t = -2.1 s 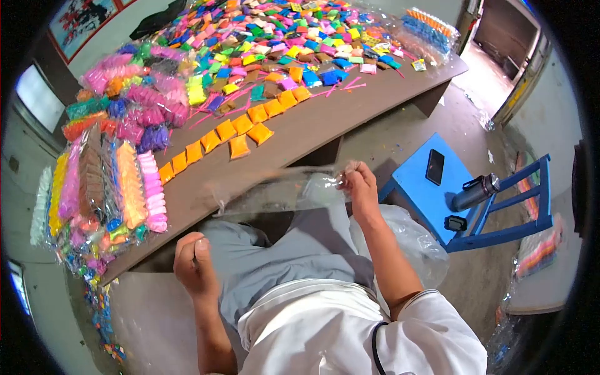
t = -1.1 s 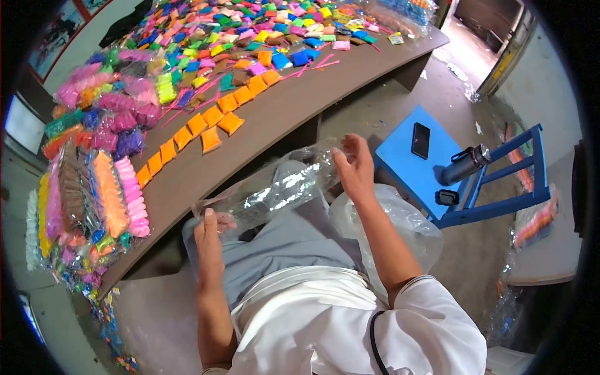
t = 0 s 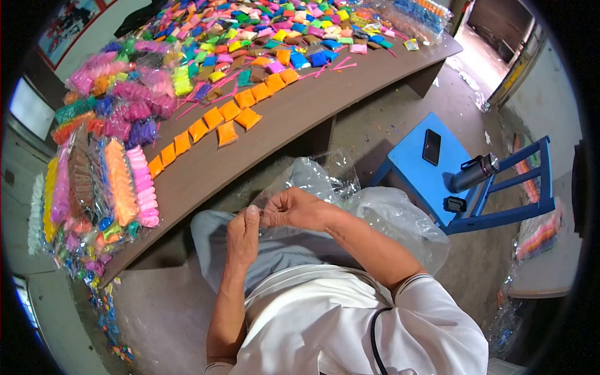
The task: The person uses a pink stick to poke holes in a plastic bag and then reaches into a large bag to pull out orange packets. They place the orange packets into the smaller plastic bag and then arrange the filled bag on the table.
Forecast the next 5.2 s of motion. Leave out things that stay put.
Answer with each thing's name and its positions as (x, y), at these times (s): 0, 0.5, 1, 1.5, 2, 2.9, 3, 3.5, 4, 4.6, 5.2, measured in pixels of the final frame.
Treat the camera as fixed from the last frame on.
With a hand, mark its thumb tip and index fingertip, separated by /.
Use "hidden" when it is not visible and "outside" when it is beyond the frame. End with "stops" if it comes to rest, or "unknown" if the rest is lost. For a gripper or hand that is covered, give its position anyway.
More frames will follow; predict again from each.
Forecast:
clear plastic bag: (302, 183) (301, 184) (308, 185) (309, 183) (308, 184) (284, 188) (273, 182) (278, 163) (277, 160) (263, 175) (264, 178)
left hand: (253, 206)/(260, 214) (245, 206)/(256, 214) (246, 202)/(255, 213) (253, 202)/(258, 210) (249, 201)/(257, 211) (214, 204)/(228, 212) (199, 206)/(216, 212) (193, 199)/(214, 201) (193, 202)/(217, 207) (198, 207)/(215, 212) (217, 212)/(216, 215)
right hand: (263, 219)/(266, 224) (261, 226)/(270, 227) (273, 228)/(277, 220) (272, 228)/(278, 225) (276, 224)/(289, 220) (354, 145)/(347, 152) (362, 189)/(351, 201) (354, 158)/(351, 152) (351, 118)/(343, 133) (302, 152)/(324, 157) (332, 144)/(326, 130)

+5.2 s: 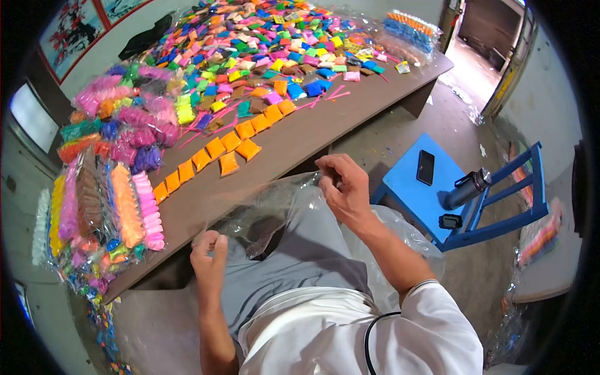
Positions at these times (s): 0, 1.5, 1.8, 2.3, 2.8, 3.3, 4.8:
clear plastic bag: (264, 208) (225, 195) (224, 190) (227, 193) (224, 191) (228, 198) (225, 165)
orange packet: (247, 149) (240, 149) (232, 144) (220, 154) (208, 155) (202, 167) (204, 187)
orange packet: (228, 164) (228, 164) (228, 164) (222, 168) (213, 161) (207, 175) (208, 202)
left hand: (221, 238)/(220, 241) (171, 219)/(175, 222) (174, 221)/(182, 226) (182, 227)/(185, 228) (179, 223)/(184, 226) (183, 229)/(186, 230) (189, 199)/(198, 206)
right hand: (325, 176)/(320, 164) (249, 157)/(241, 146) (244, 157)/(240, 143) (226, 174)/(216, 158) (220, 164)/(211, 155) (216, 179)/(199, 168) (204, 194)/(213, 184)

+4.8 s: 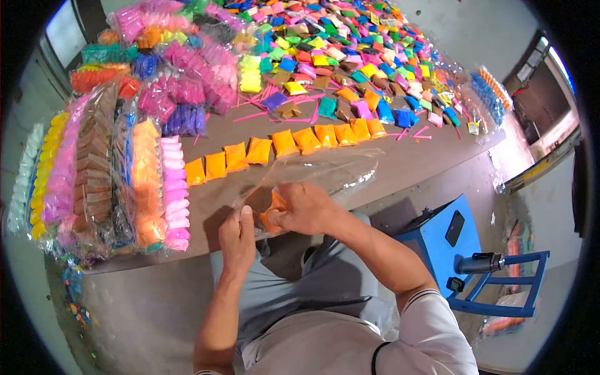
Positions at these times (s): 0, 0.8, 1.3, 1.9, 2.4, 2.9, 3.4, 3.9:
clear plastic bag: (309, 183) (304, 192) (309, 208) (301, 192) (304, 206) stops
orange packet: (277, 204) (264, 216) (264, 225) (256, 223) stops
orange packet: (270, 219) (258, 223) (255, 228) (242, 220) stops
orange packet: (376, 128) (376, 128) (376, 128) (376, 128) (376, 128) (372, 127) (354, 133) (408, 156)
orange packet: (360, 130) (360, 130) (360, 130) (360, 130) (360, 130) (360, 130) (343, 135) (400, 162)
left hand: (247, 208)/(252, 216) (240, 205)/(247, 213) (237, 206)/(247, 205) (252, 212)/(241, 218) (250, 218)/(244, 216) (253, 217)/(245, 213) (253, 218)/(247, 206) (245, 216)/(240, 217)
right hand: (274, 213)/(286, 201) (273, 232)/(260, 210) (268, 238)/(252, 216) (264, 224)/(261, 214) (393, 155)/(393, 144) (378, 135)/(371, 118) (363, 139)/(355, 116) (418, 165)/(410, 148)

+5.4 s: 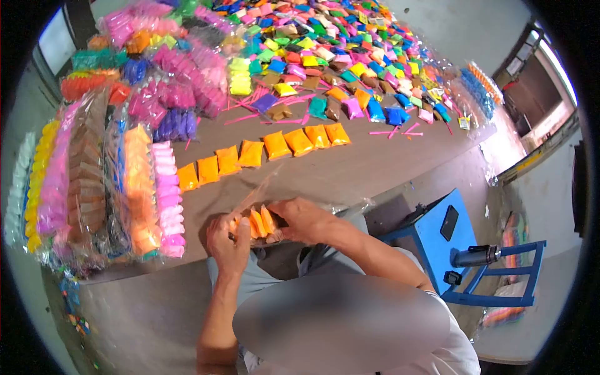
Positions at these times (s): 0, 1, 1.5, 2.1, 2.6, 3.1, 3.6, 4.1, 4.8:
orange packet: (337, 134) (337, 123) (312, 134) (324, 220) (288, 214) stops
orange packet: (317, 137) (317, 137) (301, 139) (313, 228) (280, 220) stops
orange packet: (298, 142) (298, 142) (298, 142) (298, 142) (298, 142) (298, 142) (291, 140) (270, 146) (363, 211)
orange packet: (276, 145) (276, 145) (276, 145) (276, 145) (276, 145) (276, 145) (276, 145) (266, 144) (356, 217)
right hand: (272, 243)/(270, 216) (342, 139)/(334, 122) (321, 144)/(310, 125) (322, 234)/(327, 208) (295, 235)/(287, 202) (347, 227)/(342, 205) (303, 152)/(286, 135) (279, 158)/(263, 135) (370, 228)/(365, 210)

